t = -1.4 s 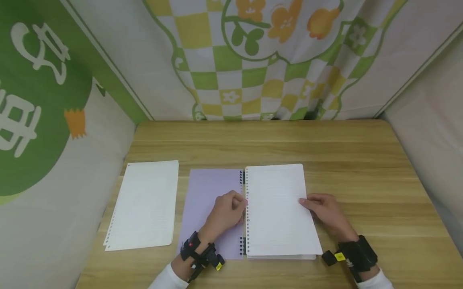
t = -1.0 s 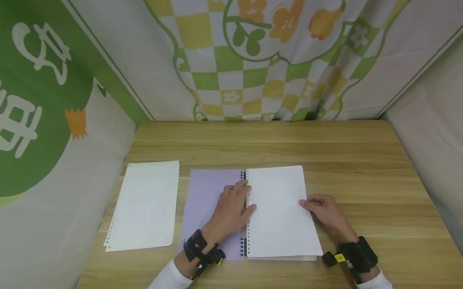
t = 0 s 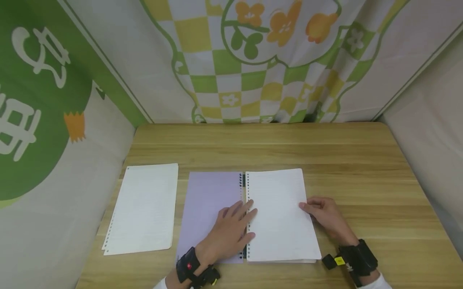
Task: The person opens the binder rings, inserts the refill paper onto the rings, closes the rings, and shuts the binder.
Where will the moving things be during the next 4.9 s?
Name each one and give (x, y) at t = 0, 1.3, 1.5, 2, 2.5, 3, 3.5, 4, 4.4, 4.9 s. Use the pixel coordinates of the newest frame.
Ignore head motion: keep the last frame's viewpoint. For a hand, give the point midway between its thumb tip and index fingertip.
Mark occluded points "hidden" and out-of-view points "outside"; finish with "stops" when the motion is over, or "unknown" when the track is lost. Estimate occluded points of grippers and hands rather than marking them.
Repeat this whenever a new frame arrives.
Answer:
white punched refill sheet: (144, 207) (144, 207) (144, 207) (144, 207) (144, 207) (146, 207) (146, 205) (145, 205) (155, 206) (183, 206)
left hand: (248, 218) (236, 221) (215, 209) (148, 198) (124, 208) (117, 206) (111, 208) (110, 209) (118, 207) (149, 209)
right hand: (292, 203) (284, 188) (257, 186) (187, 203) (158, 236) (162, 239) (159, 233) (167, 199) (177, 190) (203, 191)

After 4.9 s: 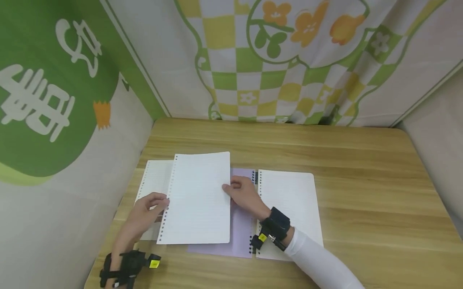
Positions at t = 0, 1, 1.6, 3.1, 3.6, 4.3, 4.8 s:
white punched refill sheet: (198, 197) (272, 210) (292, 214) (293, 211) (292, 212) stops
left hand: (165, 199) (232, 209) (249, 211) (258, 197) (258, 203) (258, 221) (257, 227)
right hand: (217, 185) (287, 201) (304, 204) stops

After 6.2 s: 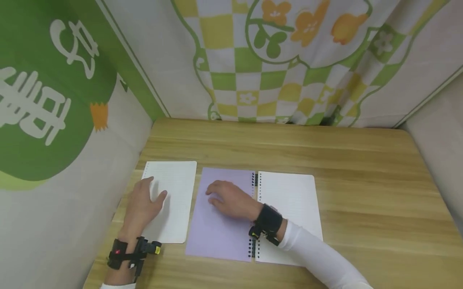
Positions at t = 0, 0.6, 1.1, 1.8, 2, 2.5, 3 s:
white punched refill sheet: (163, 201) (163, 201) (163, 201) (160, 200) (160, 200) (176, 200) (210, 202)
left hand: (155, 184) (142, 190) (135, 191) (131, 191) (132, 191) (147, 191) (179, 191)
right hand: (203, 196) (175, 229) (174, 232) (179, 203) (186, 195) (199, 188) (231, 191)

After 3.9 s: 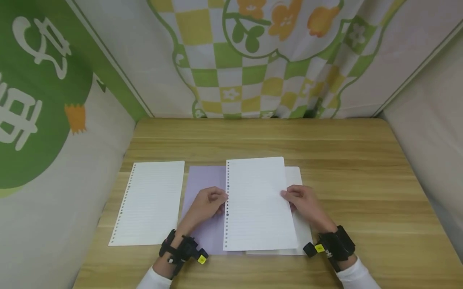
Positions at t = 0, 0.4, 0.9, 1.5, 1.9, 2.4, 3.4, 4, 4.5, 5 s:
white punched refill sheet: (258, 205) (276, 206) stops
left hand: (221, 197) (230, 196) (243, 197) (244, 190) (244, 189) (244, 191) (247, 224) (247, 229) (243, 226) (201, 195)
right hand: (275, 194) (289, 197) (294, 199) (291, 198) (292, 198) (292, 197) (292, 198) (294, 199) (293, 194) (244, 185)

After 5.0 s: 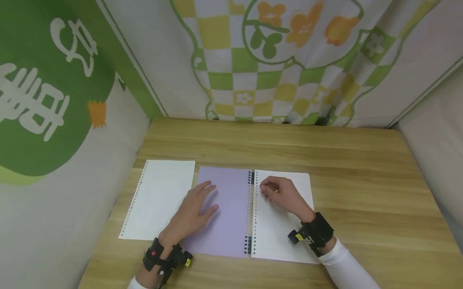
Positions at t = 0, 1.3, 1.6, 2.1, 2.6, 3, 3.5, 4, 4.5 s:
white punched refill sheet: (160, 199) (161, 201) (160, 200) (160, 200) (159, 200) (160, 198) (179, 198) (212, 203) (248, 208)
left hand: (210, 195) (135, 191) (133, 193) (130, 193) (125, 191) (127, 191) (148, 189) (179, 194) (213, 199)
right hand: (254, 188) (176, 227) (175, 226) (175, 227) (173, 224) (180, 196) (202, 181) (229, 188) (265, 197)

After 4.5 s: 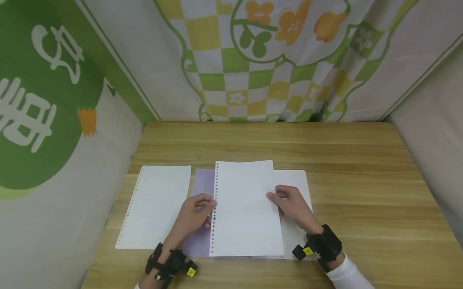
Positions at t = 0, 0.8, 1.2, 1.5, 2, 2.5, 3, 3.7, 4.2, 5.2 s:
white punched refill sheet: (245, 209) (286, 214) stops
left hand: (210, 201) (238, 205) (245, 203) (249, 203) (250, 200) unknown
right hand: (262, 196) (298, 201) (297, 201) (295, 199) (295, 198) (295, 198) (295, 200) (299, 210) (300, 210) (234, 196)

